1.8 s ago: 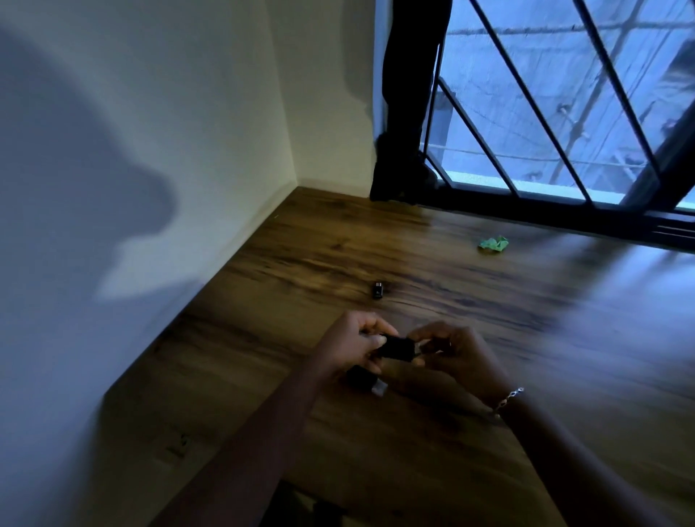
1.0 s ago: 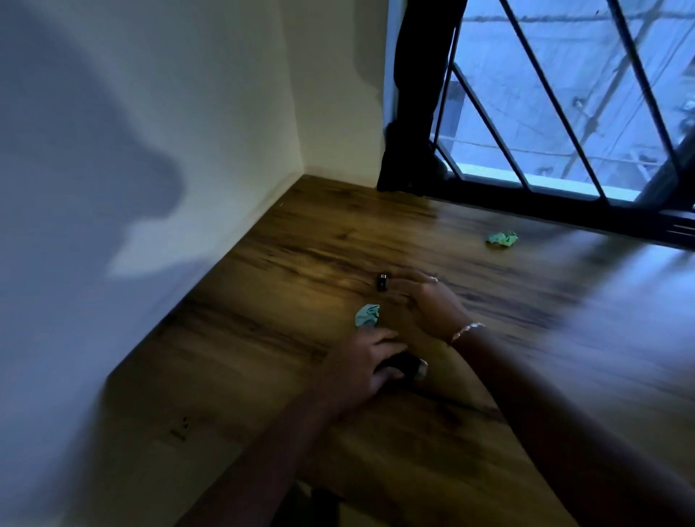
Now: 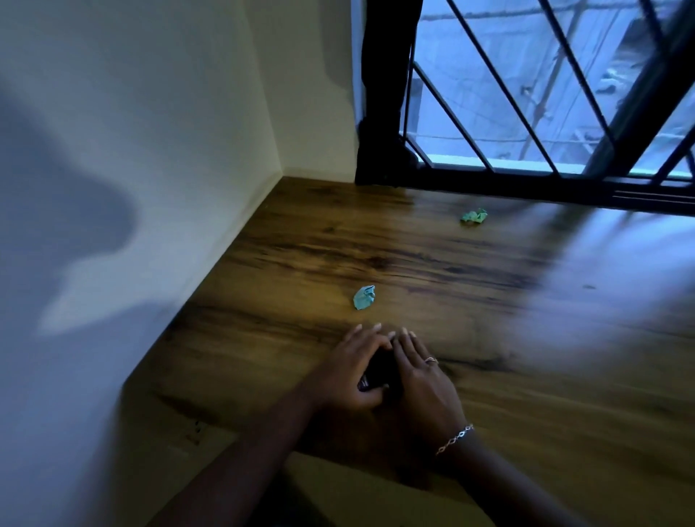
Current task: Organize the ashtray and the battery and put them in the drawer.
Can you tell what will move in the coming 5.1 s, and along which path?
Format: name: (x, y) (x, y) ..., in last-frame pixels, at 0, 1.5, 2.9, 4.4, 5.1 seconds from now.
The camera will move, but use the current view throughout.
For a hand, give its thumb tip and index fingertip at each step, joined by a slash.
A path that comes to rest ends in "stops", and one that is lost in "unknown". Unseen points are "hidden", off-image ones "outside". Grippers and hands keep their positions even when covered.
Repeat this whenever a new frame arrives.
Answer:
wide black USB adapter: (382, 366) (360, 386) (360, 386) (360, 386) (361, 380)
slim black USB drive: (366, 379) (340, 386) (340, 386) (340, 386) (342, 380)
wooden desk drawer: (380, 448) (379, 447) outside outside outside
left hand: (392, 388)/(392, 338) (312, 465)/(329, 490) outside outside (340, 406)/(341, 348)
right hand: (377, 380)/(390, 329) (385, 513)/(386, 502) outside outside (372, 399)/(361, 351)

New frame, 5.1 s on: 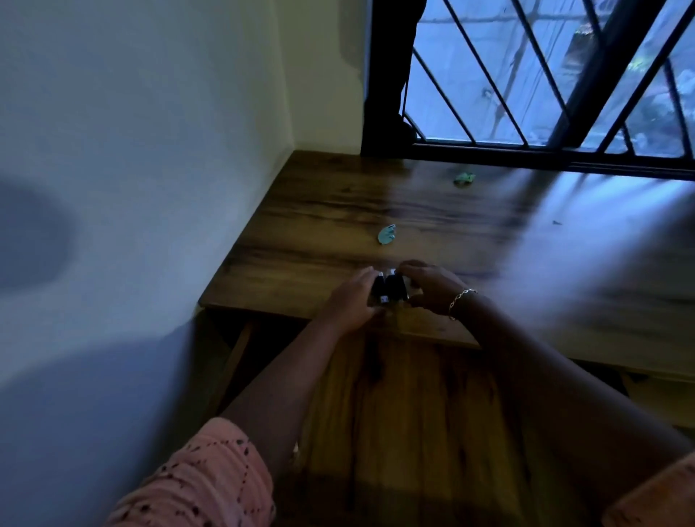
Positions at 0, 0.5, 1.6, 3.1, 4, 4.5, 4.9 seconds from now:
wide black USB adapter: (396, 286) (392, 283) (338, 449) (336, 466) stops
slim black USB drive: (381, 288) (376, 286) (321, 454) (320, 460) stops
tiny black USB dongle: (417, 281) (417, 281) (417, 281) hidden (379, 414) (360, 453) hidden
left hand: (381, 308)/(377, 267) (382, 301)/(381, 265) (323, 456)/(337, 408) (380, 358)/(369, 290) (369, 357)/(368, 291) (369, 356)/(368, 291) (388, 461)/(388, 368)
right hand: (406, 299)/(393, 267) (394, 303)/(389, 260) (340, 464)/(338, 408) (413, 298)/(409, 296) (379, 426)/(369, 405) (360, 467)/(353, 439) outside/(380, 421)

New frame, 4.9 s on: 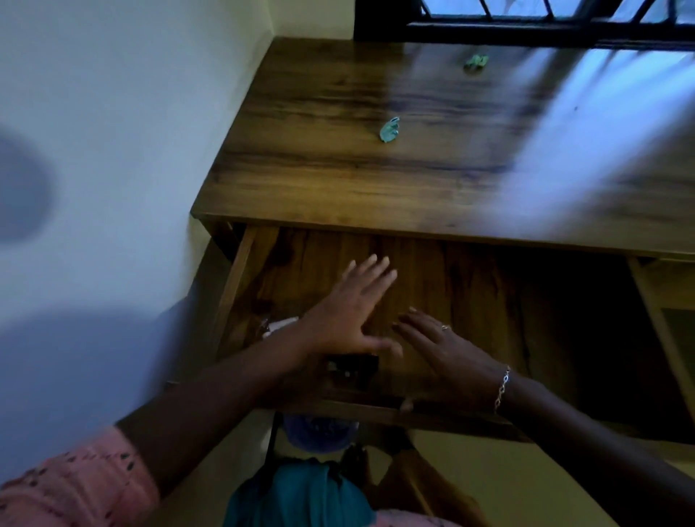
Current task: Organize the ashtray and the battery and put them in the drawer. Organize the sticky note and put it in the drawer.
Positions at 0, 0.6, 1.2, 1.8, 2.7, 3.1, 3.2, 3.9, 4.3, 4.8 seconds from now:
wooden desk drawer: (429, 337) (433, 329) (432, 270) (423, 254) (398, 256) stops
left hand: (401, 347)/(398, 265) (400, 384)/(412, 278) (396, 243)/(403, 193) (376, 251)/(385, 223) (525, 393)/(522, 334) outside outside outside outside outside
right hand: (395, 399)/(391, 315) (396, 381)/(400, 296) (399, 250)/(418, 203) (410, 236)/(417, 221) (529, 444)/(547, 390) outside outside outside outside outside

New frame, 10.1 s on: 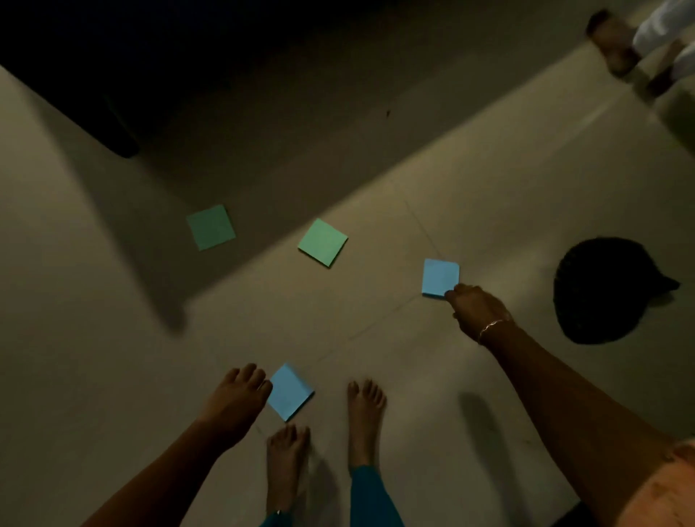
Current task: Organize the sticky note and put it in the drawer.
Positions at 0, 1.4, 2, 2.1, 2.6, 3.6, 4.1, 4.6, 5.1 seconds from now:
blue sticky note pad: (440, 278) (419, 296) hidden hidden hidden hidden hidden hidden hidden
left hand: (231, 442)/(254, 406) (242, 422)/(248, 372) unknown
right hand: (460, 307)/(450, 294) (448, 324)/(429, 300) unknown

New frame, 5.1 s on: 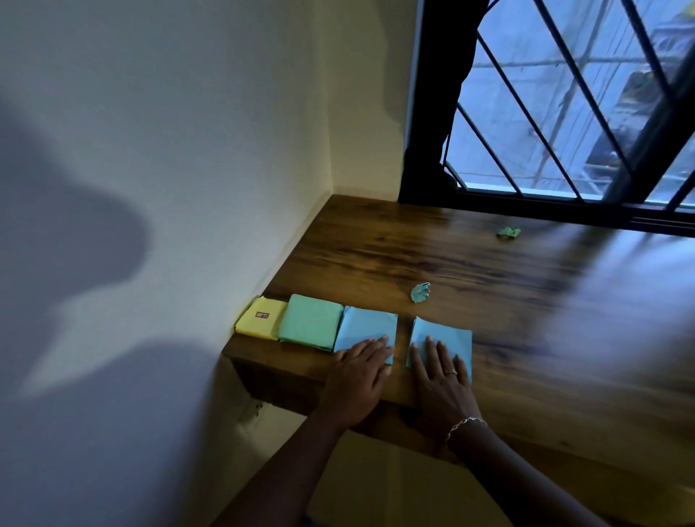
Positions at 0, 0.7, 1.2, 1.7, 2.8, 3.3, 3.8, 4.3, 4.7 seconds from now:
left hand: (391, 367)/(395, 341) (373, 355)/(347, 316) (406, 389)/(385, 346) outside unknown
right hand: (394, 445)/(423, 383) (395, 406)/(413, 337) (412, 405)/(448, 382) outside unknown

